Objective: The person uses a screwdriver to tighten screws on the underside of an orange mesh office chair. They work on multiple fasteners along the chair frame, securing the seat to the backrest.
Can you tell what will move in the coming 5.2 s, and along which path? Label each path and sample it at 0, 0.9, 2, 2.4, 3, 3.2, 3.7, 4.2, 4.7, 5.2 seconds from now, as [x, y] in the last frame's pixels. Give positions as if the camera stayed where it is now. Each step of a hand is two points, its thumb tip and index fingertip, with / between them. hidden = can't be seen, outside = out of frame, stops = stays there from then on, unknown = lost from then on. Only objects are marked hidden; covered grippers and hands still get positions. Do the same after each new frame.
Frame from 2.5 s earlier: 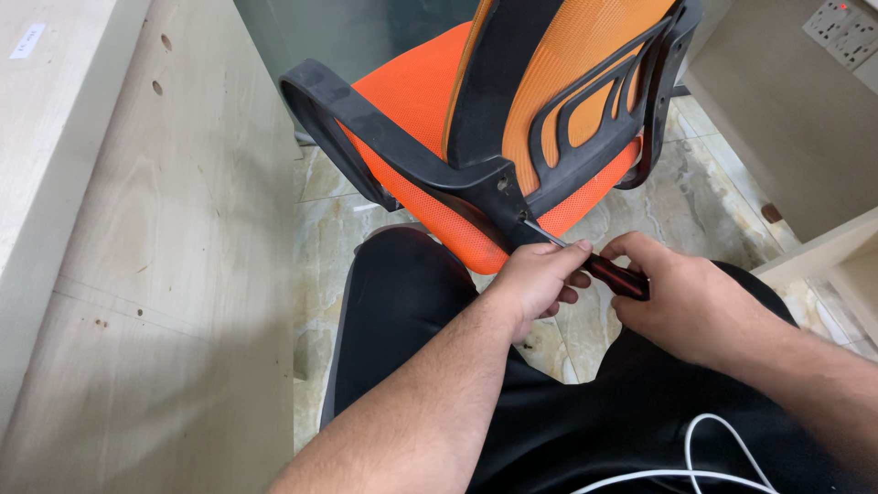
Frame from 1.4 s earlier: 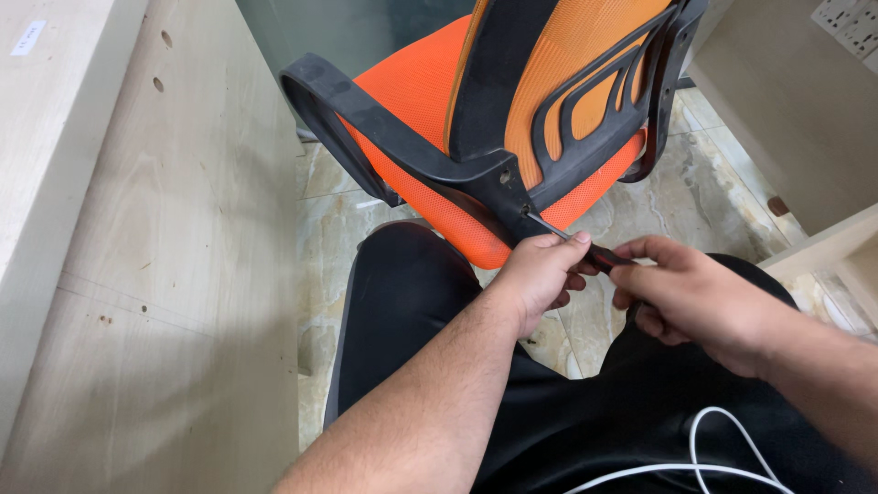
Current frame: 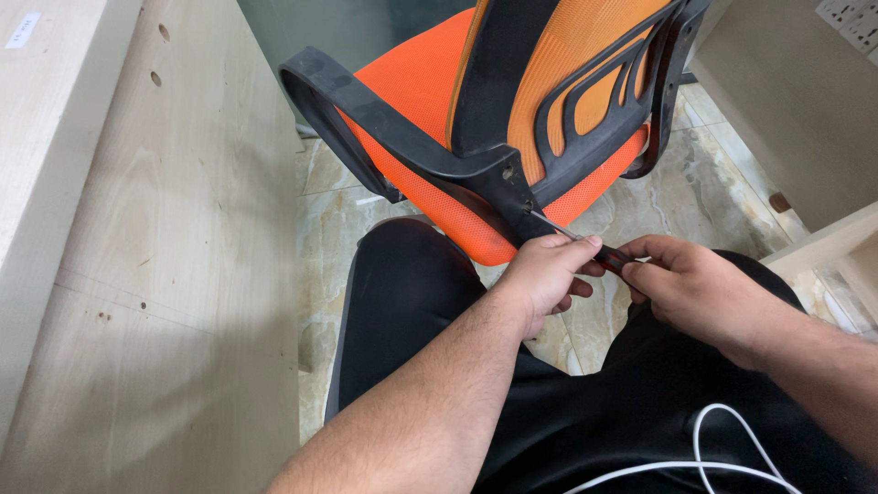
orange mesh office chair: [531, 110] [531, 110] [525, 98] [505, 104] [495, 116] [483, 125] [476, 128] [474, 125] [486, 126] [483, 126]
red and black screwdriver: [604, 254] [605, 250] [586, 239] [593, 222] [647, 200] [636, 204] [629, 208] [647, 225] [669, 230] [653, 232]
left hand: [598, 238]/[602, 257] [596, 233]/[599, 253] [530, 191]/[547, 215] [491, 192]/[498, 201] [551, 210]/[518, 185] [531, 213]/[497, 189] [452, 202]/[418, 194] [596, 241]/[558, 196] [608, 234]/[575, 190] [610, 234]/[573, 191]
right hand: [618, 266]/[609, 272] [621, 281]/[613, 238] [619, 242]/[600, 253] [621, 218]/[611, 235] [672, 218]/[654, 216] [663, 221]/[645, 221] [656, 227]/[640, 224] [682, 240]/[657, 240] [698, 247]/[679, 247] [672, 250]/[665, 248]

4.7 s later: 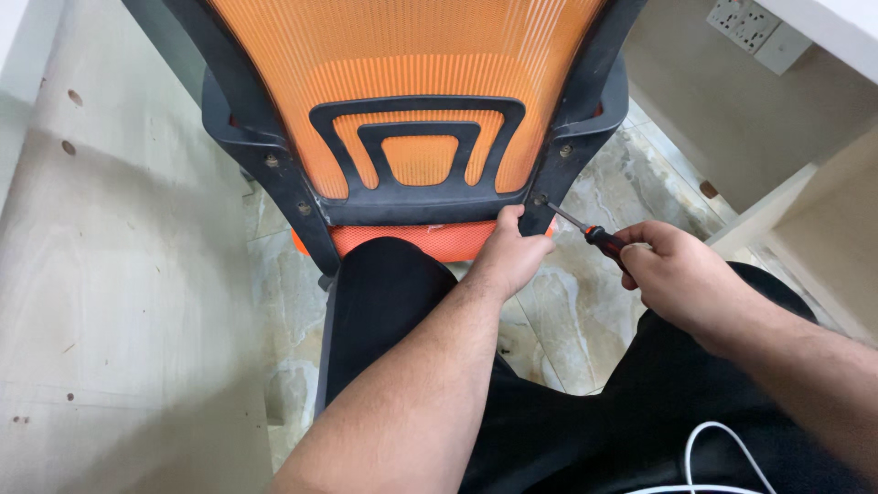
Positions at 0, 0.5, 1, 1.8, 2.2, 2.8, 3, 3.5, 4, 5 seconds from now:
red and black screwdriver: [598, 237] [585, 240] [584, 242] [585, 249] [584, 251] [587, 252] [583, 253] [584, 254] stops
left hand: [549, 245]/[516, 206] [549, 246]/[514, 208] [578, 223]/[592, 243] [581, 234]/[589, 251] [578, 232]/[588, 250] [580, 242]/[586, 259] [577, 236]/[586, 252] [576, 236]/[584, 251] [572, 238]/[589, 256] [578, 242]/[585, 267]
right hand: [625, 251]/[610, 252] [602, 257]/[599, 254] [599, 271]/[591, 244] [594, 274]/[601, 260] [589, 254]/[580, 258] [608, 293]/[612, 255] [595, 272]/[589, 259] [583, 266]/[578, 258] [584, 280]/[584, 260] [586, 299]/[592, 251]

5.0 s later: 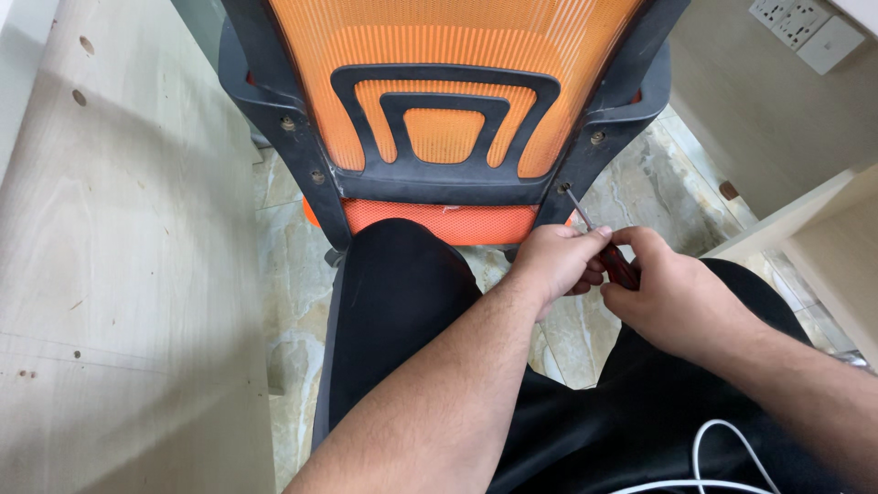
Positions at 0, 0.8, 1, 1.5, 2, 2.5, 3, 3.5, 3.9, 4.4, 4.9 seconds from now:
right hand: [609, 290]/[620, 241] [625, 291]/[630, 246] [615, 269]/[601, 255] [610, 264]/[595, 248] [596, 268]/[596, 252] [618, 277]/[624, 244] [618, 280]/[624, 233] [614, 281]/[625, 233] [613, 278]/[620, 249] [611, 279]/[622, 241] [610, 280]/[624, 242]

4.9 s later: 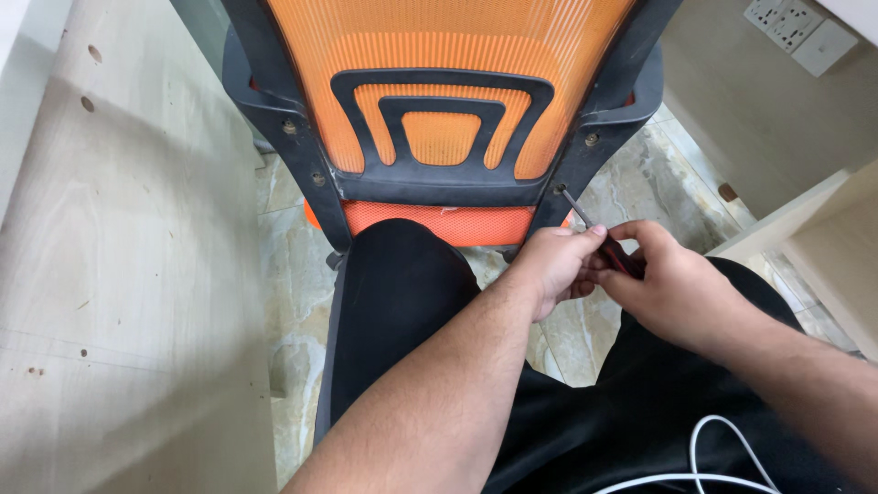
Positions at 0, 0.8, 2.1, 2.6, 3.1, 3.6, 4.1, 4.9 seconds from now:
left hand: [602, 227]/[611, 252] [600, 223]/[612, 246] [599, 221]/[613, 249] [599, 220]/[613, 244] [592, 217]/[606, 234] [599, 221]/[610, 241] stops
right hand: [608, 280]/[621, 242] [619, 274]/[622, 246] [603, 258]/[600, 248] [614, 245]/[606, 235] [611, 250]/[605, 238] [616, 262]/[617, 246] [617, 254]/[611, 243] [617, 276]/[626, 230]

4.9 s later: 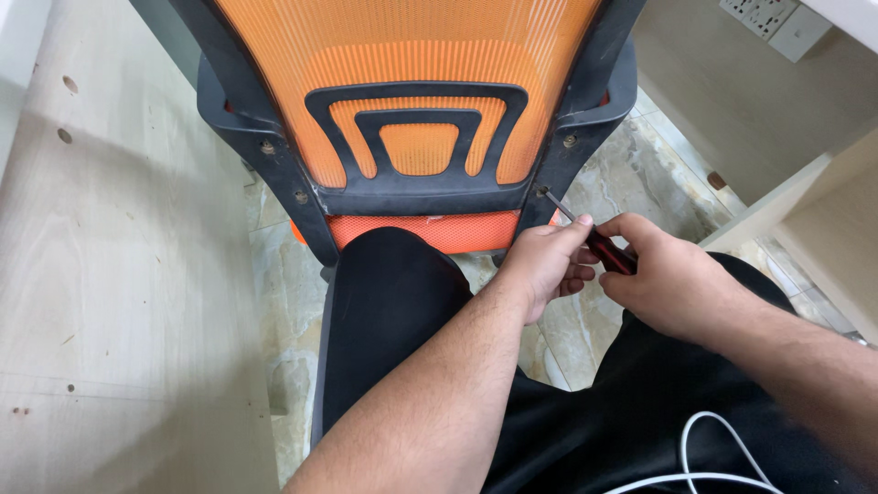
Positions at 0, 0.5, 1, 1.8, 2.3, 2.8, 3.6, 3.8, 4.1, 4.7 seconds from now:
right hand: [604, 280]/[610, 235] [593, 279]/[603, 234] [588, 282]/[603, 240] [611, 247]/[597, 254] [603, 261]/[599, 241] [604, 242]/[589, 244] [592, 271]/[592, 241] [602, 278]/[596, 260] [604, 251]/[584, 253] [595, 277]/[600, 257]

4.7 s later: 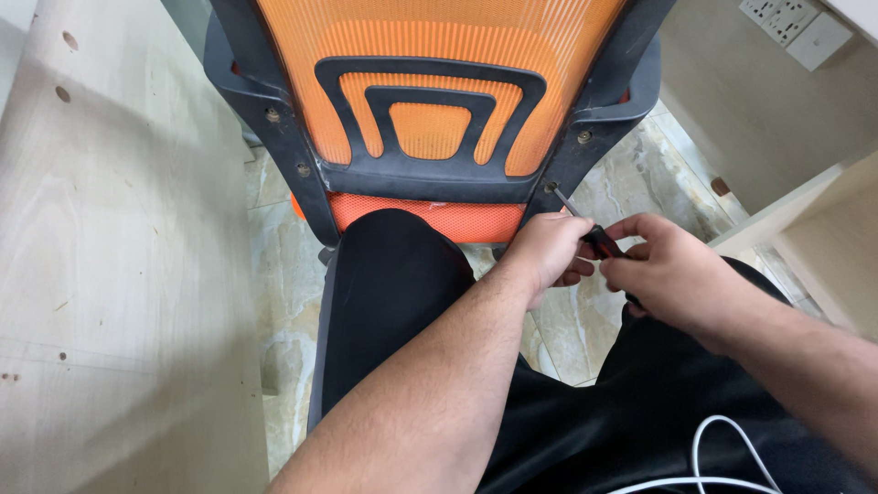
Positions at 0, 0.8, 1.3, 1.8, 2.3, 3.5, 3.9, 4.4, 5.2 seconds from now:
right hand: [605, 267]/[611, 248] [614, 246]/[596, 242] [605, 253]/[595, 248] [599, 261]/[603, 248] [602, 260]/[608, 236] [621, 284]/[626, 244] [605, 280]/[615, 256] [618, 281]/[622, 238] [616, 259]/[596, 247]

